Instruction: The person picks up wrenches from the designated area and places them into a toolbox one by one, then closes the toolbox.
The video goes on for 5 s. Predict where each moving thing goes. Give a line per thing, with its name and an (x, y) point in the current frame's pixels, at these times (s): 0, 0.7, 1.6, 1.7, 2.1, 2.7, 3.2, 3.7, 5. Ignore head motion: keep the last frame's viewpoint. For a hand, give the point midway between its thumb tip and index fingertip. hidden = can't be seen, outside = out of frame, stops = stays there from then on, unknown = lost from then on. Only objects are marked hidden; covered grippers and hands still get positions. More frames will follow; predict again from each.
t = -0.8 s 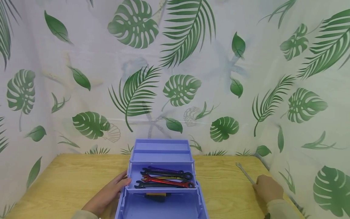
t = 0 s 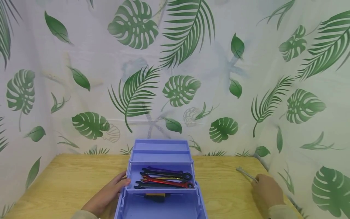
silver wrench: (250, 177) (244, 181) (242, 181) (242, 181) (240, 179) (233, 167) (228, 166) (222, 163) (171, 174)
right hand: (253, 178) (251, 184) (249, 184) (249, 183) (246, 179) (240, 168) (237, 167) (233, 164) (186, 169)

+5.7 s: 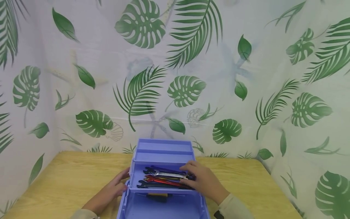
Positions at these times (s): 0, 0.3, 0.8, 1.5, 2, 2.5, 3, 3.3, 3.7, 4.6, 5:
purple toolbox with white lid: (164, 186) (164, 186) (164, 186) (164, 186) (164, 186) (163, 185) (164, 186) (164, 185) (165, 183) (167, 178) (167, 174)
left hand: (139, 170) (138, 171) (139, 170) (138, 166) (141, 164) (142, 164) (142, 160) (138, 156) (136, 153) (139, 150) (142, 154)
right hand: (186, 171) (198, 165) (212, 161) (205, 167) (200, 168) (198, 167) (197, 164) (200, 161) (202, 157) (208, 152) (205, 155)

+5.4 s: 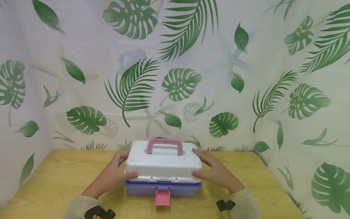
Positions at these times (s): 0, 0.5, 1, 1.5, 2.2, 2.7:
left hand: (143, 157) (145, 156) (151, 157) (154, 164) (155, 164) unknown
right hand: (197, 155) (196, 157) (191, 164) (175, 196) (172, 174) unknown

